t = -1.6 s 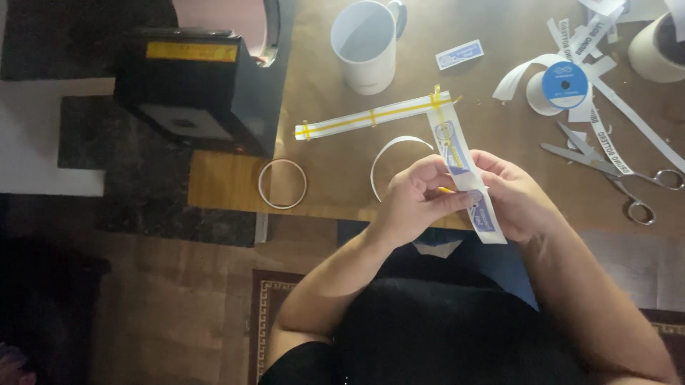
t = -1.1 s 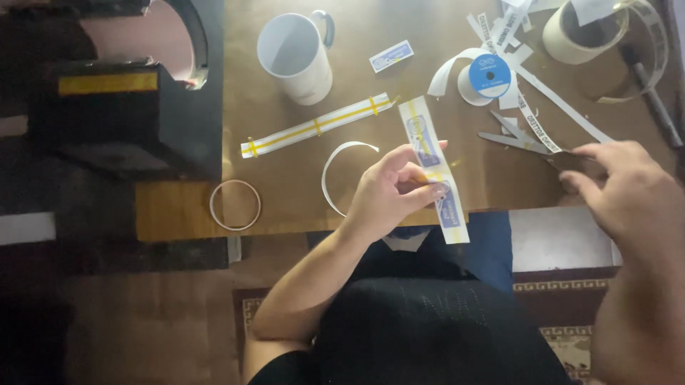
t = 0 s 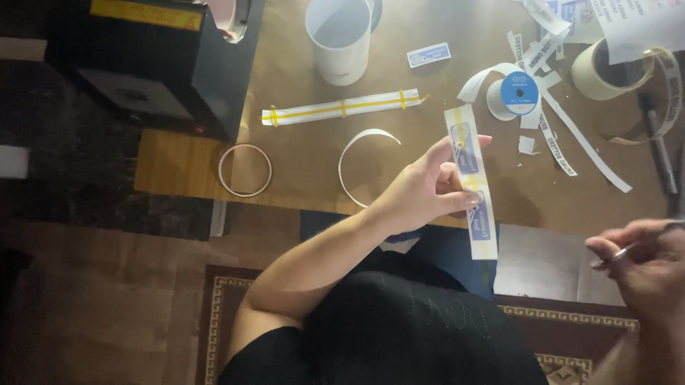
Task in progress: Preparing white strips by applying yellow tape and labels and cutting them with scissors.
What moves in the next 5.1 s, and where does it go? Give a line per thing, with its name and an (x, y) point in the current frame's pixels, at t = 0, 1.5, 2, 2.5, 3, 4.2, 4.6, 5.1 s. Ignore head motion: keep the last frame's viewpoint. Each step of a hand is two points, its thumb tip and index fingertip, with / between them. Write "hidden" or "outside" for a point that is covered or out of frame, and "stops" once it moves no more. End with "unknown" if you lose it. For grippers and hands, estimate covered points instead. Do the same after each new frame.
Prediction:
white paper strip with blue labels and yellow tape: (472, 183) (540, 107) (615, 70) (620, 78) (618, 84) (615, 92) (615, 94) (613, 97)
metal scissors: (640, 246) (622, 181) (571, 201) (572, 199) (572, 201) (571, 198) (567, 194) (563, 193)
left hand: (477, 199)/(486, 140) (533, 133)/(524, 122) (601, 94)/(580, 92) (602, 99)/(579, 97) (598, 100)/(582, 100) (597, 107)/(593, 96) (595, 110)/(582, 101) (593, 114)/(569, 112)
right hand: (596, 242)/(624, 233) (550, 222)/(536, 198) (519, 237)/(519, 220) (519, 235)/(522, 223) (519, 238)/(522, 226) (517, 230)/(521, 230) (514, 225)/(517, 229) (511, 222)/(517, 228)

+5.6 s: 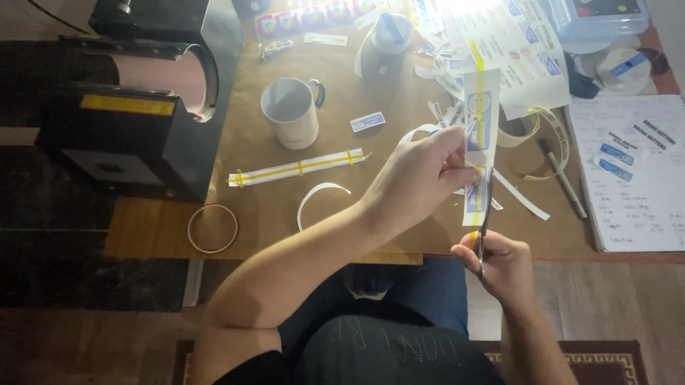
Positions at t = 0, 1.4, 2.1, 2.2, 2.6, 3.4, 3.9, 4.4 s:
white paper strip with blue labels and yellow tape: (478, 153) (482, 190) (484, 200) (485, 203) (487, 206) (467, 188) (440, 185) (428, 194)
metal scissors: (485, 222) (492, 214) (495, 204) (498, 205) (501, 200) (510, 173) (532, 204) (488, 164)
left hand: (476, 168)/(462, 158) (477, 201)/(468, 188) (479, 215)/(469, 198) (481, 218)/(470, 202) (484, 221)/(471, 206) (465, 204)/(452, 190) (438, 206)/(427, 182) (423, 216)/(421, 182)
right hand: (449, 248)/(460, 251) (453, 249)/(470, 249) (453, 239)/(464, 244) (454, 239)/(466, 242) (455, 235)/(468, 244) (487, 202)/(493, 205) (521, 234)/(563, 238) (478, 210)/(472, 190)

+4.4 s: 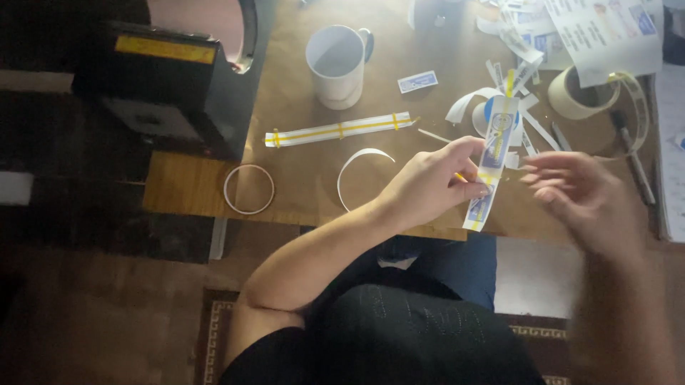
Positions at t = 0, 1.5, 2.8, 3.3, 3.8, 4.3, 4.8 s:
white paper strip with blue labels and yellow tape: (491, 169) (507, 175) (482, 175) (529, 193) (494, 188) (408, 164) (439, 160)
plain white ribbon piece: (344, 167) (350, 171) (391, 178) (386, 179) (372, 177) (362, 182) (379, 181)
left hand: (482, 193)/(484, 155) (363, 164)/(354, 160) (365, 195)/(372, 171) (372, 175)/(367, 180) (359, 167)/(358, 172) (359, 167)/(360, 173) (368, 176)/(358, 164)
right hand: (542, 190)/(535, 167) (502, 190)/(516, 182) (476, 187)/(461, 180) (516, 201)/(499, 194) (490, 200)/(475, 194) (416, 168)/(414, 166) (450, 168)/(445, 165)

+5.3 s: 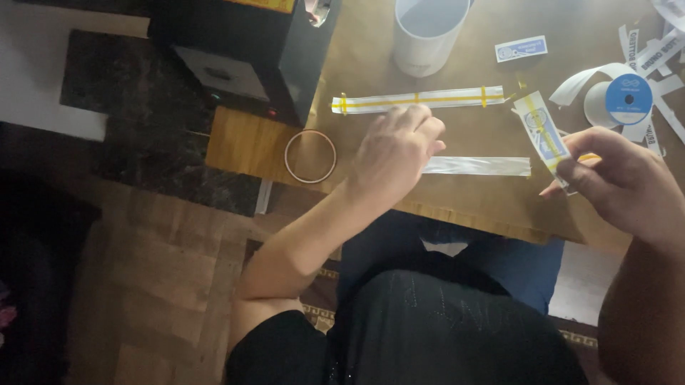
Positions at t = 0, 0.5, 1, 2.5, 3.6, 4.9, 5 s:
white paper strip with blue labels and yellow tape: (553, 156) (505, 180) (480, 181) (451, 165) stops
left hand: (441, 151)/(436, 139) (475, 186)/(484, 168) (447, 181)/(455, 168) (386, 161)/(382, 160) (390, 161)/(381, 165) stops
right hand: (557, 165)/(557, 165) (511, 184)/(511, 189) (551, 178)/(560, 160) (519, 160)/(523, 154) (514, 161)/(518, 156) stops

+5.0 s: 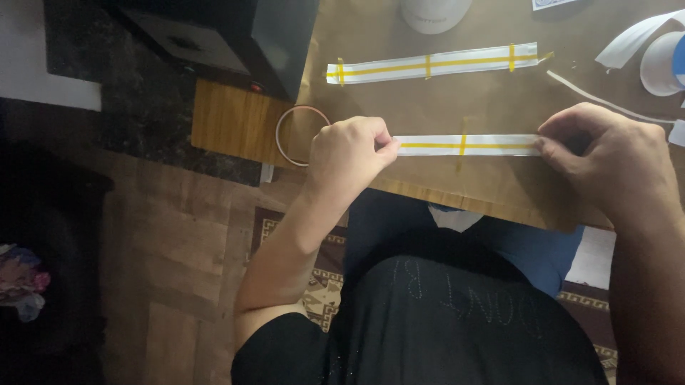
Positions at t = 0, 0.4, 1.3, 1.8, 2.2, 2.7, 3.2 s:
right hand: (541, 142)/(543, 137) (542, 143)/(545, 139) (539, 143)/(543, 143) (537, 142)/(533, 133) (502, 166)/(480, 148) (489, 166)/(467, 138) (487, 175)/(457, 145)

